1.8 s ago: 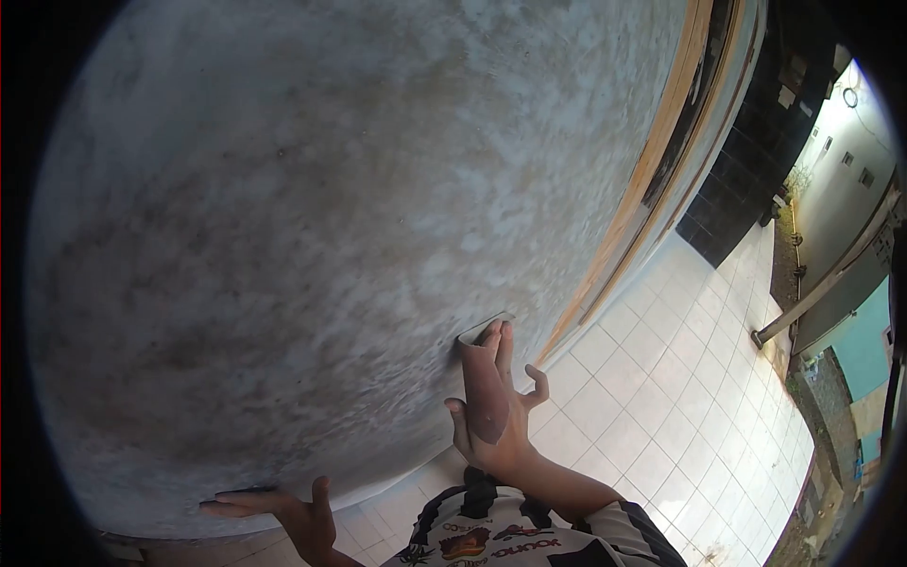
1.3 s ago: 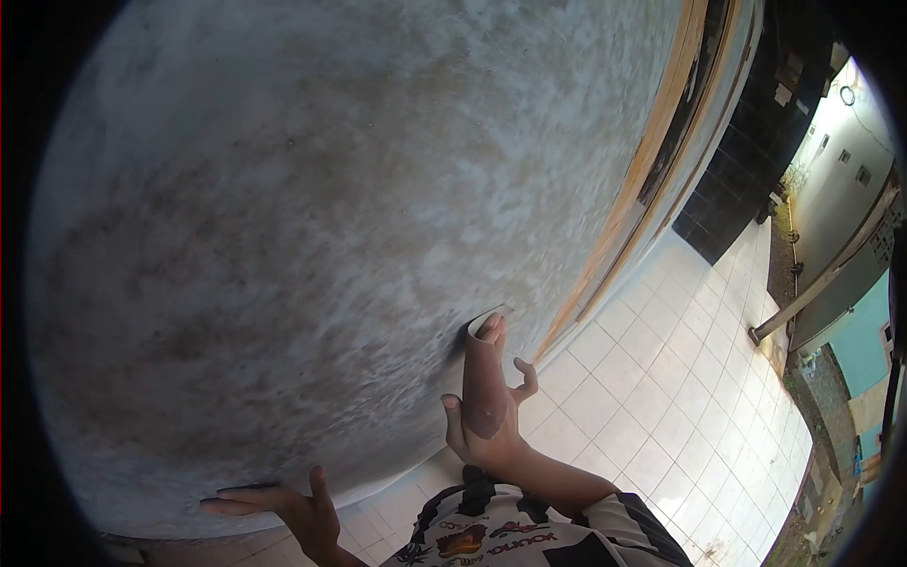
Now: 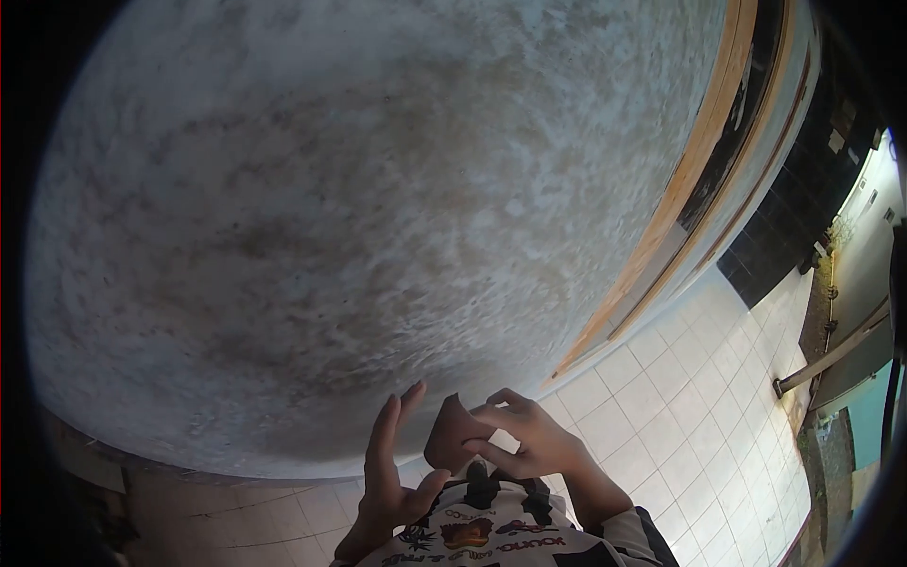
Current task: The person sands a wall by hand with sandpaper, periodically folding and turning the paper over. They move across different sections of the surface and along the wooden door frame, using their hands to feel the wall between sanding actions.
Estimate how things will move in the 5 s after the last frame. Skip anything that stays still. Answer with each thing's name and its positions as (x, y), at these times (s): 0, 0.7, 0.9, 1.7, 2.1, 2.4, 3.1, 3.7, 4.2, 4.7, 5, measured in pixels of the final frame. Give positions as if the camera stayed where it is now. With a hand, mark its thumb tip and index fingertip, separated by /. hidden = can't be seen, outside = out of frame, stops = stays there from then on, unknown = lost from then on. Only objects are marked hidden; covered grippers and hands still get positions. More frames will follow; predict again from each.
reddish-brown sandpaper sheet with pale backing: (452, 435) (501, 419) (500, 438) (523, 346) (522, 349) (523, 350) (533, 344) (526, 332) (530, 325) (511, 333) (511, 336)
left hand: (443, 470)/(382, 397) (483, 421)/(462, 397) (487, 431)/(470, 407) (248, 428)/(205, 426) (250, 427)/(200, 424) (251, 427)/(204, 426) (252, 439)/(220, 430) (249, 436)/(209, 428) stops
right hand: (472, 446)/(465, 418) (553, 474)/(489, 389) (494, 519)/(480, 398) (523, 340)/(531, 292) (503, 339)/(525, 303) (500, 340)/(534, 306) (518, 332)/(524, 313) (504, 341)/(530, 307) (507, 335)/(528, 299) (496, 341)/(506, 307) (496, 339)/(504, 306)

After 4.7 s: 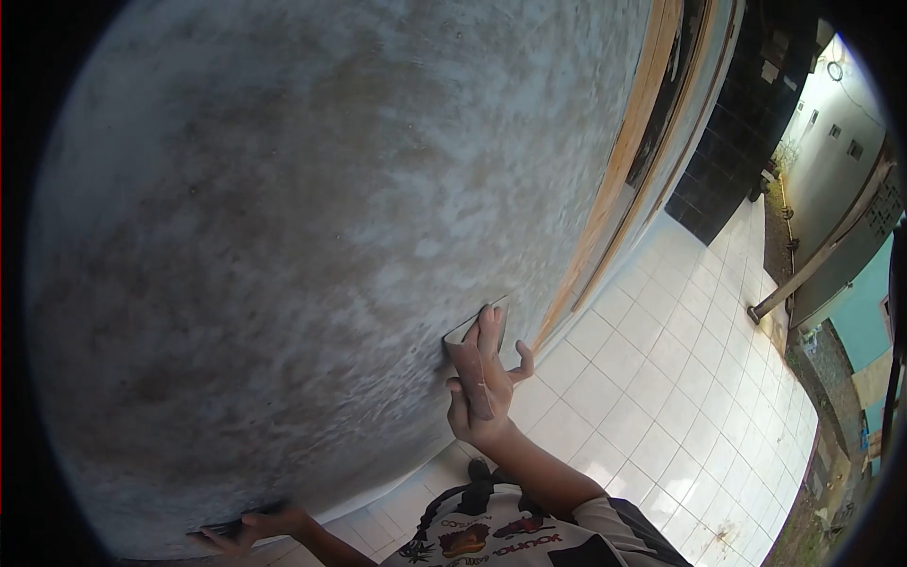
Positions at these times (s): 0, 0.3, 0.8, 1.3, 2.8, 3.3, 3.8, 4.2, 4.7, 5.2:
reddish-brown sandpaper sheet with pale backing: (468, 357) (469, 361) (476, 364) (461, 349) (521, 418) (614, 432) (625, 361) (573, 275) (567, 262) (562, 270)
left hand: (246, 521)/(201, 526) (246, 519)/(203, 524) (246, 521)/(204, 530) (245, 518)/(201, 526) (497, 463)/(468, 431) (579, 435)/(569, 423) (560, 420)/(528, 413) (372, 508)/(339, 515) (349, 442)/(248, 484) (352, 435)/(276, 456)
right hand: (454, 369)/(455, 331) (454, 367)/(453, 331) (457, 373)/(454, 335) (442, 370)/(454, 320) (543, 414)/(514, 405) (674, 438)/(624, 430) (610, 368)/(596, 345) (581, 299)/(579, 245) (577, 288)/(577, 219) (573, 297)/(572, 231)

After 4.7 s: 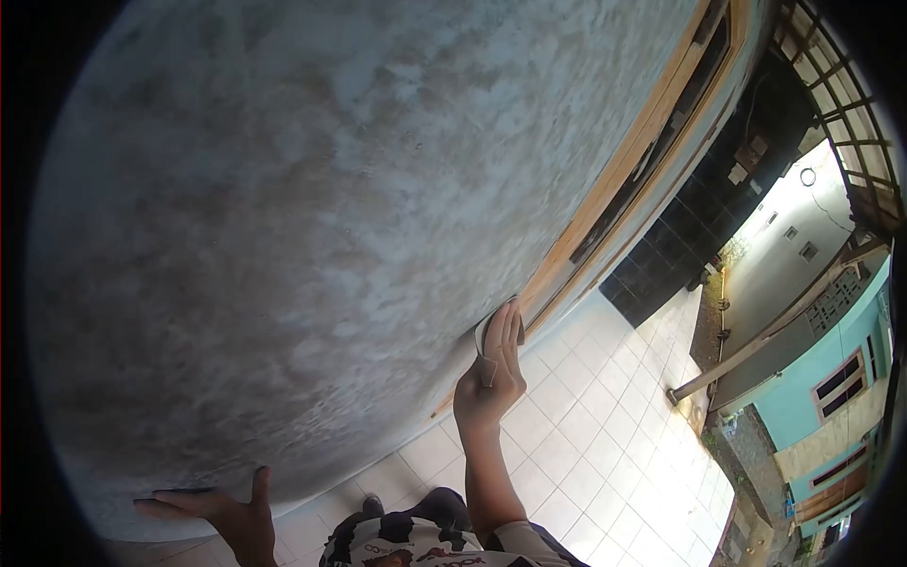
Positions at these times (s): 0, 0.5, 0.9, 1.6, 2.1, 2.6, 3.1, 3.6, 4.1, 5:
reddish-brown sandpaper sheet with pale backing: (485, 340) (478, 347) (488, 334) (473, 337) (467, 339) (477, 349) (483, 348) (478, 355) (478, 357) (481, 341)
left hand: (249, 468)/(153, 487) (253, 459)/(179, 464) (268, 475)/(229, 486) (255, 470)/(218, 491) (267, 467)/(213, 461) (254, 471)/(222, 498) (264, 466)/(201, 459) (265, 462)/(190, 465) (298, 453)/(202, 463) (290, 466)/(211, 471)
right hand: (490, 366)/(502, 302) (485, 374)/(495, 312) (487, 366)/(501, 309) (453, 360)/(495, 306) (460, 356)/(494, 304) (471, 353)/(486, 310) (480, 355)/(481, 318) (476, 363)/(477, 319) (476, 365)/(482, 317) (472, 361)/(484, 315)

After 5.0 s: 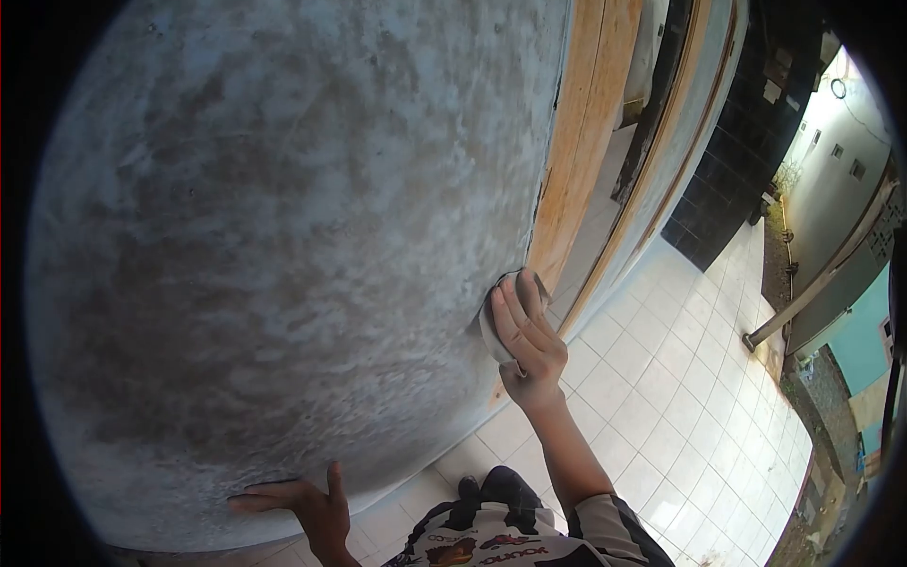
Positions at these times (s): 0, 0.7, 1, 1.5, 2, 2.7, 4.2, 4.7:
reddish-brown sandpaper sheet with pale backing: (496, 323) (498, 331) (495, 331) (491, 335) (491, 338) (490, 334) (576, 404) (584, 421)
left hand: (336, 467)/(264, 479) (337, 468)/(278, 476) (336, 465)/(275, 475) (332, 453)/(262, 466) (326, 438)/(252, 452) (329, 445)/(248, 468) (600, 393)/(576, 377) (624, 421)/(593, 382)
right hand: (494, 345)/(490, 295) (501, 347)/(493, 294) (500, 352)/(493, 295) (495, 354)/(494, 294) (491, 362)/(496, 301) (490, 361)/(494, 303) (578, 370)/(565, 369) (552, 394)/(545, 387)

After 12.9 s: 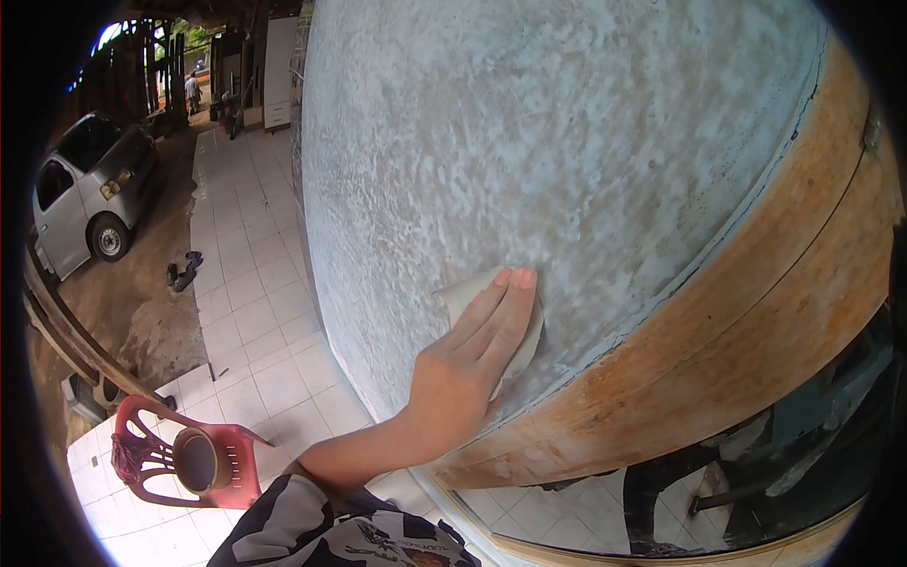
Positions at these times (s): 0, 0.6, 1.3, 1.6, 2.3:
reddish-brown sandpaper sheet with pale backing: hidden (494, 347) (498, 343) (506, 347) (431, 254)

